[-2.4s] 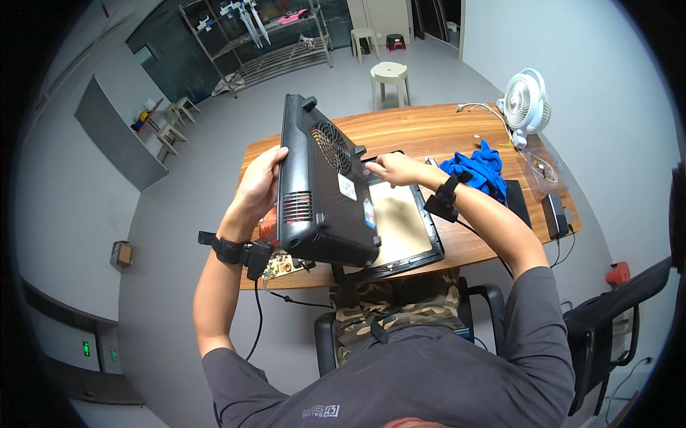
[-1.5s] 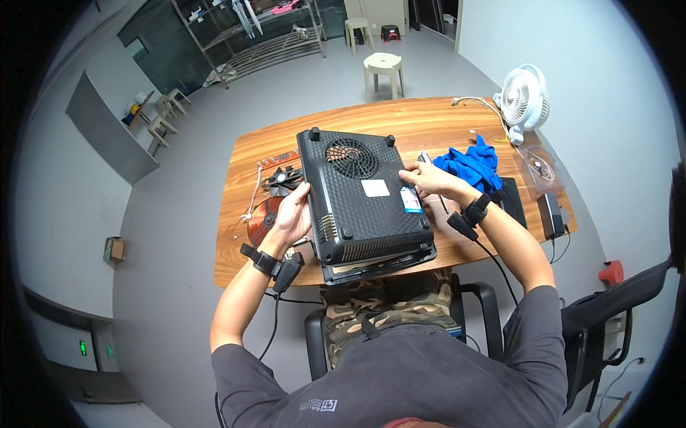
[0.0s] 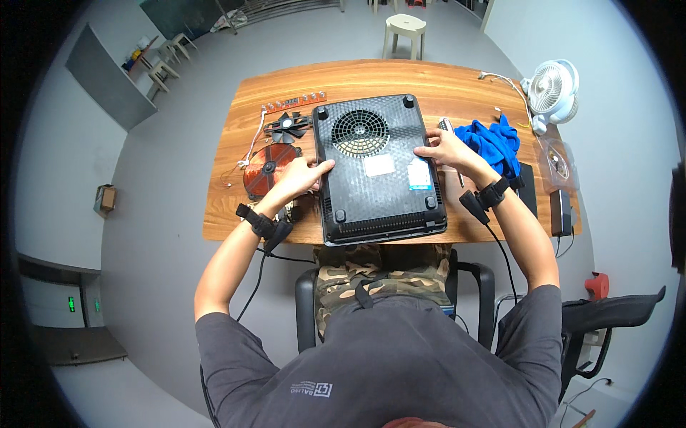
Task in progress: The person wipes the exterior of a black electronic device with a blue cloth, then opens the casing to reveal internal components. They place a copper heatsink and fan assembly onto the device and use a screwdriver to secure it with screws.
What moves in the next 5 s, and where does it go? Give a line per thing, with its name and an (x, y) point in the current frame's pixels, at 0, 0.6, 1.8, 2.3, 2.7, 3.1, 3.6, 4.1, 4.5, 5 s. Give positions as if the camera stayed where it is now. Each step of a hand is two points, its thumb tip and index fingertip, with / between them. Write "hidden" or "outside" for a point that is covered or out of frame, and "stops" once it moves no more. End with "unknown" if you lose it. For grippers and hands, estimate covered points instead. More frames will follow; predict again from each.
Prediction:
blue cloth: (492, 144) (492, 144) (485, 148) (436, 106) (412, 127) (413, 124) (411, 120) (390, 111) (375, 108) (367, 115)
left hand: (332, 165)/(323, 168) (333, 165)/(321, 173) (365, 196)/(358, 147) (365, 203)/(358, 149) (368, 205)/(362, 150) (371, 205)/(363, 150) (374, 203)/(365, 148) (376, 204)/(366, 150) (383, 201)/(373, 147) (395, 201)/(383, 155)
right hand: (414, 150)/(419, 141) (413, 158)/(422, 148) (479, 159)/(486, 133) (438, 99)/(445, 87) (384, 114)/(397, 95) (387, 113)/(395, 97) (393, 113)/(398, 99) (363, 115)/(361, 105) (347, 113)/(345, 103) (346, 133)/(333, 113)

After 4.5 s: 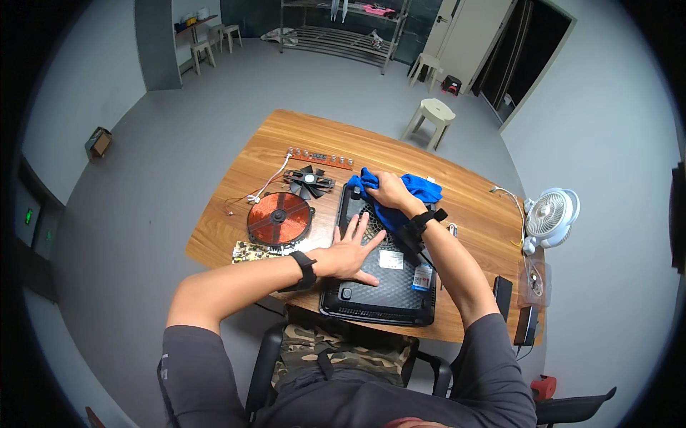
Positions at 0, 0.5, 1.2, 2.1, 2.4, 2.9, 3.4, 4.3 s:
blue cloth: (396, 196) (386, 201) (385, 204) (397, 205) (417, 210) (413, 229) stops
right hand: (366, 190)/(367, 178) (359, 209)/(354, 185) (358, 216)/(352, 204) (389, 211)/(384, 189) (419, 228)/(420, 206) (415, 255)/(411, 231) (411, 251)/(404, 226) (380, 245)/(384, 215)

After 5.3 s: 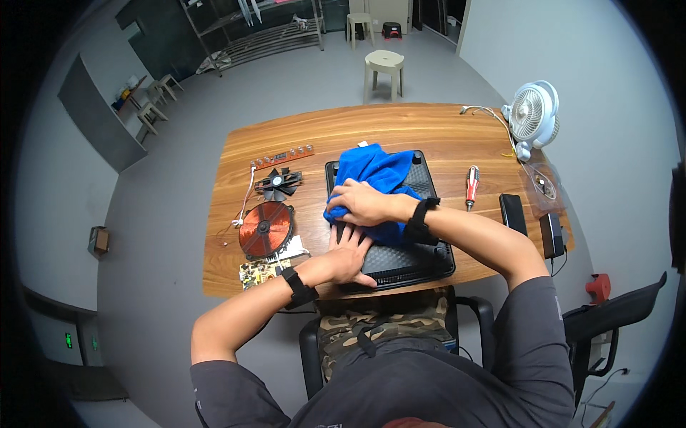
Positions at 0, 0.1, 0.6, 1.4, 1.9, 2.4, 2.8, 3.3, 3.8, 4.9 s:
blue cloth: (372, 189) (374, 191) (411, 190) (428, 221) (422, 202) (415, 226) (418, 227) (414, 228) (402, 229) (381, 232)
left hand: (373, 287)/(367, 235) (372, 287)/(365, 236) (372, 287)/(376, 225) (371, 288)/(377, 226) (370, 286)/(372, 224) (368, 286)/(373, 225) (370, 288)/(370, 226) (370, 287)/(371, 225) (372, 286)/(384, 230) (337, 265)/(340, 206)
right hand: (339, 221)/(329, 211) (345, 227)/(333, 219) (408, 192)/(401, 173) (430, 232)/(418, 206) (415, 201)/(415, 174) (406, 277)/(378, 242) (401, 258)/(389, 216) (413, 277)/(381, 233) (388, 284)/(363, 235) (373, 277)/(343, 249)

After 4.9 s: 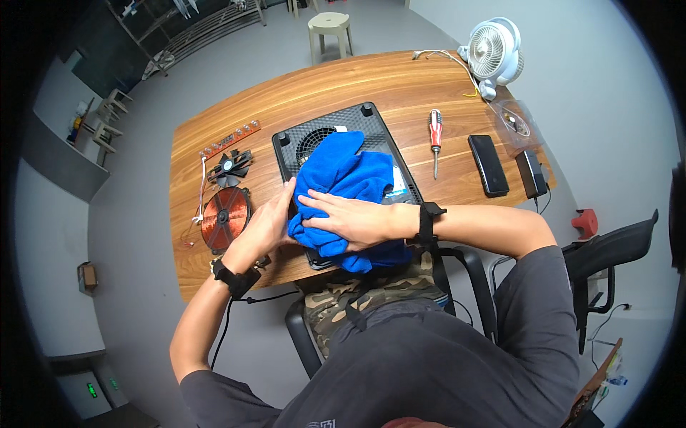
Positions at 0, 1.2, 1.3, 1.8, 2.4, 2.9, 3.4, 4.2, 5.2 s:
blue cloth: (343, 196) (303, 184) (307, 181) (304, 175) (347, 156) (369, 147) (394, 96) (419, 79) (421, 82)
left hand: (304, 240)/(295, 177) (365, 242)/(377, 219) (365, 245)/(377, 222) (362, 245)/(378, 220) (325, 212)/(329, 190) (330, 190)/(333, 176) (326, 217)/(324, 179) unknown
right hand: (345, 245)/(306, 222) (315, 255)/(291, 237) (311, 251)/(296, 229) (299, 197)/(284, 180) (360, 182)/(356, 155) (348, 185)/(325, 150) (378, 86)/(369, 62) (409, 105)/(410, 75) (367, 113)/(364, 103)

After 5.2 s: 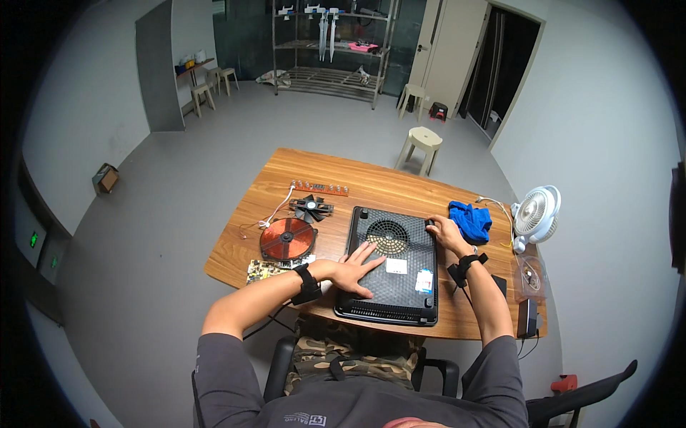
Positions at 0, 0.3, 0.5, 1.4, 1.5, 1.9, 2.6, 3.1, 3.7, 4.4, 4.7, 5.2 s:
black plastic cooker casing: (389, 265) (393, 264) (392, 264) (386, 248) (383, 244) (374, 235) (337, 226) (363, 229) (392, 266) (389, 271) stops
left hand: (368, 300)/(383, 258) (367, 298)/(383, 255) (366, 296)/(381, 254) (431, 213)/(413, 170) (427, 212)/(409, 166) (404, 197)/(392, 169) (338, 179)/(350, 145) (325, 184)/(330, 148) (350, 247)/(353, 218) (350, 247)/(356, 228) stops
right hand: (427, 229)/(428, 221) (429, 221)/(431, 214) (429, 220)/(432, 213) (424, 179)/(423, 171) (419, 175)/(416, 164) (415, 185)/(409, 182) (357, 252)/(356, 253) (399, 237)/(406, 250) (430, 272)/(436, 263) (427, 276)/(438, 271) stops

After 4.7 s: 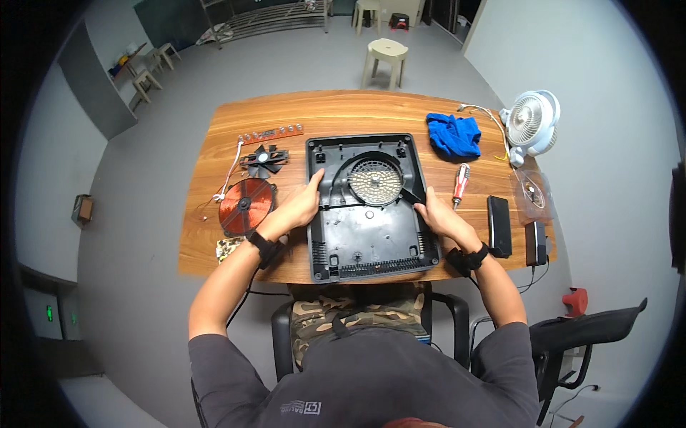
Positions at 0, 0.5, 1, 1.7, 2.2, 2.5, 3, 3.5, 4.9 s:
round copper coil: (247, 207) (247, 207) (247, 207) (247, 207) (247, 207) (252, 202) (255, 202) (254, 199) (266, 197)
yellow circuit board: (230, 248) (230, 248) (230, 248) (230, 248) (228, 263) (230, 260) (232, 260) (235, 257) (250, 259)
left hand: (316, 194)/(320, 170) (319, 193)/(323, 170) (318, 193)/(322, 170) (290, 196)/(286, 171) (240, 256)/(230, 236) (247, 266)/(233, 235) (243, 261)/(237, 237) (241, 260)/(230, 240) (254, 258)/(240, 240)
right hand: (415, 206)/(427, 200) (417, 207)/(428, 199) (417, 206)/(427, 198) (417, 194)/(434, 197) (291, 182)/(306, 177) (263, 183)/(282, 177) (271, 189)/(284, 185) (275, 180)/(284, 186) (286, 173)/(290, 180)

